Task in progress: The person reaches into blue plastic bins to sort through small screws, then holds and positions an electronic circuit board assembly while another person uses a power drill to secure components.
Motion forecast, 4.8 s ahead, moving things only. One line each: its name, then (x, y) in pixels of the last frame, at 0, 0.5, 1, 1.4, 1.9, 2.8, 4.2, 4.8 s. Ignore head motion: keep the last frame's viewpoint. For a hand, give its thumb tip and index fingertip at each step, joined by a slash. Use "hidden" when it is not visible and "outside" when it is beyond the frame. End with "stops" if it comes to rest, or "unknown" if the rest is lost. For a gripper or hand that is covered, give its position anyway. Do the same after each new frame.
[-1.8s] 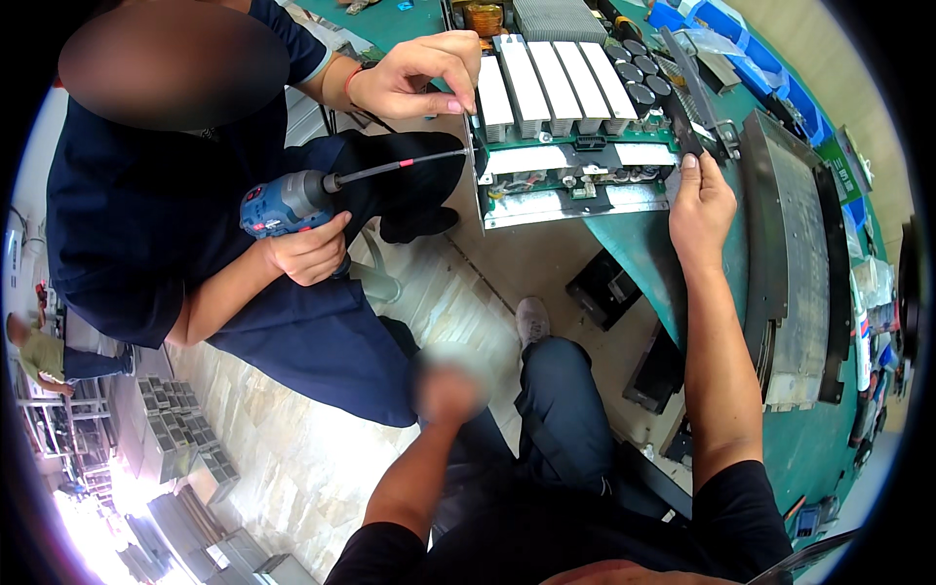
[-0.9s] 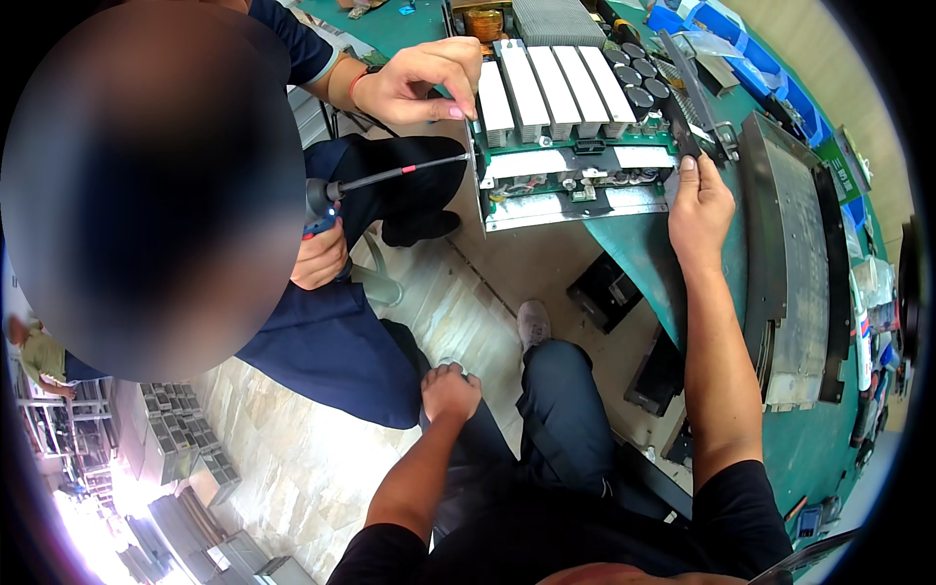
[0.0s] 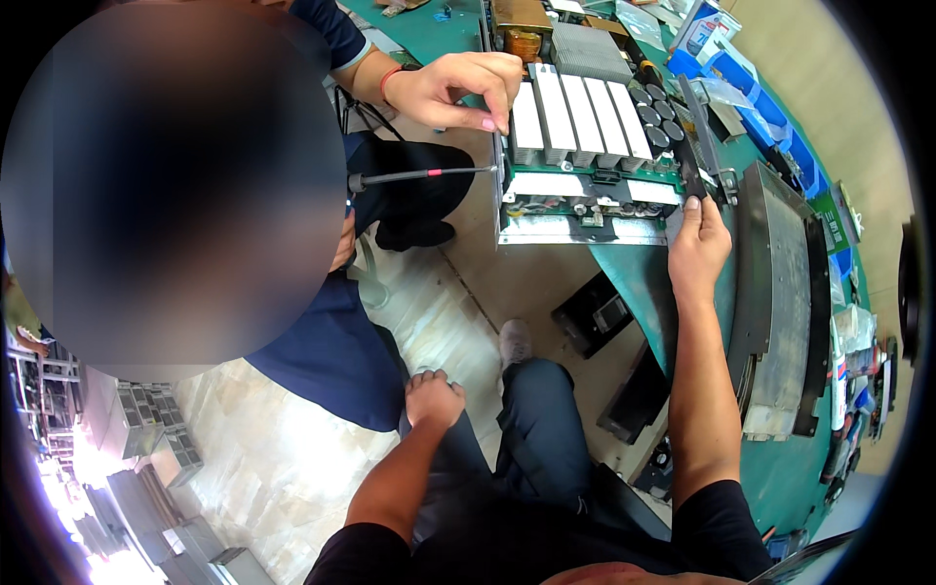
right hand: (692, 200)/(688, 187) (694, 197)/(685, 194) (694, 196)/(684, 205) (693, 196)/(684, 209) (694, 195)/(686, 211) (694, 195)/(685, 206) (695, 198)/(691, 195) (691, 197)/(686, 193)

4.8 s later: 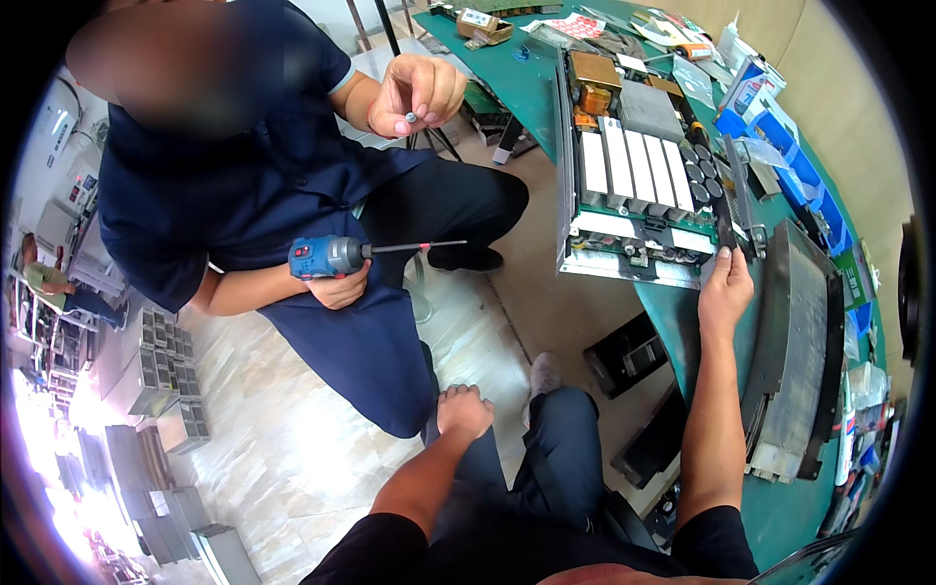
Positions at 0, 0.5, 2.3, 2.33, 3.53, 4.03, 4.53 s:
left hand: (485, 402)/(473, 395) (483, 401)/(471, 396) (618, 197)/(611, 216) (638, 187)/(631, 206) (756, 143)/(751, 145) (751, 146)/(746, 142) (770, 141)/(768, 143)
right hand: (725, 248)/(720, 245) (722, 246)/(722, 234) (819, 197)/(813, 197) (820, 193)/(814, 193) (787, 230)/(788, 224) unknown

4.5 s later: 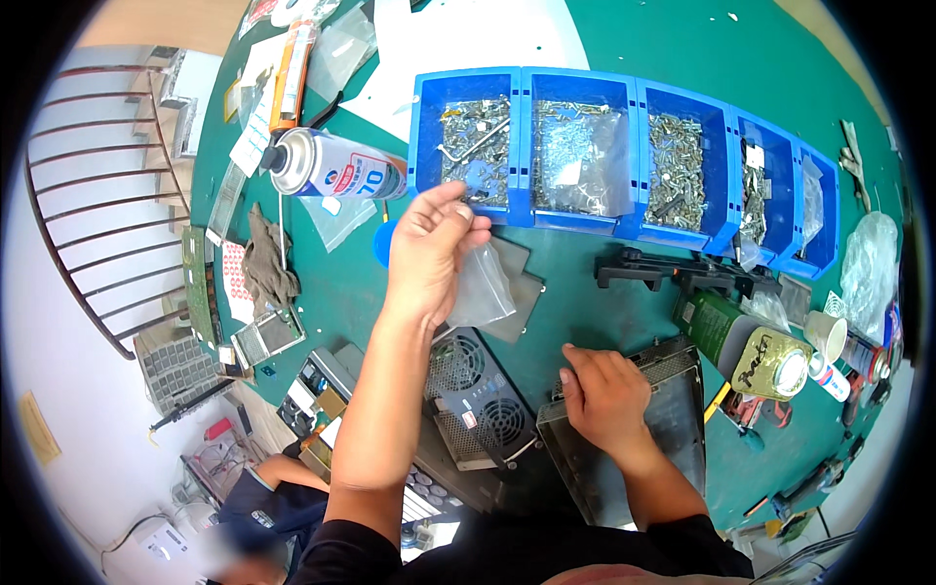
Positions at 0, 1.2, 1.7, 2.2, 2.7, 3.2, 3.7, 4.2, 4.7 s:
bunch of small screws: hidden hidden (317, 359) (261, 461) (280, 480) (297, 484) (300, 475) hidden hidden
left hand: (461, 203)/(463, 195) (475, 138)/(469, 147) (280, 345)/(326, 306) (242, 450)/(261, 402) (264, 482)/(274, 437) (288, 497)/(293, 454) (286, 488)/(300, 443) (276, 498)/(285, 473) (374, 454)/(407, 457)
right hand: (567, 374)/(570, 350) (566, 375)/(569, 351) (580, 360)/(579, 343) (605, 328)/(609, 314) (621, 302)/(626, 287) (633, 281)/(637, 270) (637, 276)/(641, 265) (628, 292)/(633, 279) (593, 333)/(599, 320)

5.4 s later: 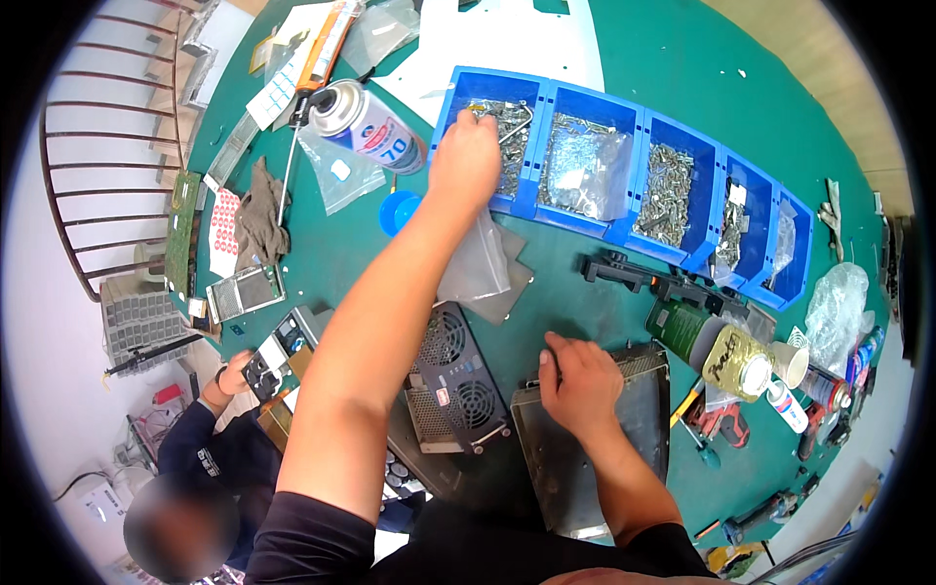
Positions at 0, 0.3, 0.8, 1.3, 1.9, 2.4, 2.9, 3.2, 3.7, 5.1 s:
circuit board assembly in metal chassis: (292, 380) (292, 380) (292, 380) (292, 380) (292, 380) (292, 380) (341, 414) stops
left hand: (485, 144)/(482, 134) (480, 138)/(479, 132) (380, 219)/(368, 203) (257, 414)/(259, 413) (286, 376)/(282, 370) (353, 470)/(363, 462) (385, 497)/(378, 470) (405, 500)/(378, 469) (387, 481)/(362, 469) (357, 491)/(354, 485)
right hand: (547, 356)/(552, 337) (549, 360)/(551, 340) (552, 355)/(555, 335) (582, 332)/(584, 318) (607, 305)/(615, 288) (472, 458)/(478, 426) (476, 460)/(482, 434) (483, 453)/(487, 435) (460, 451)/(464, 440) (446, 465)/(445, 448)

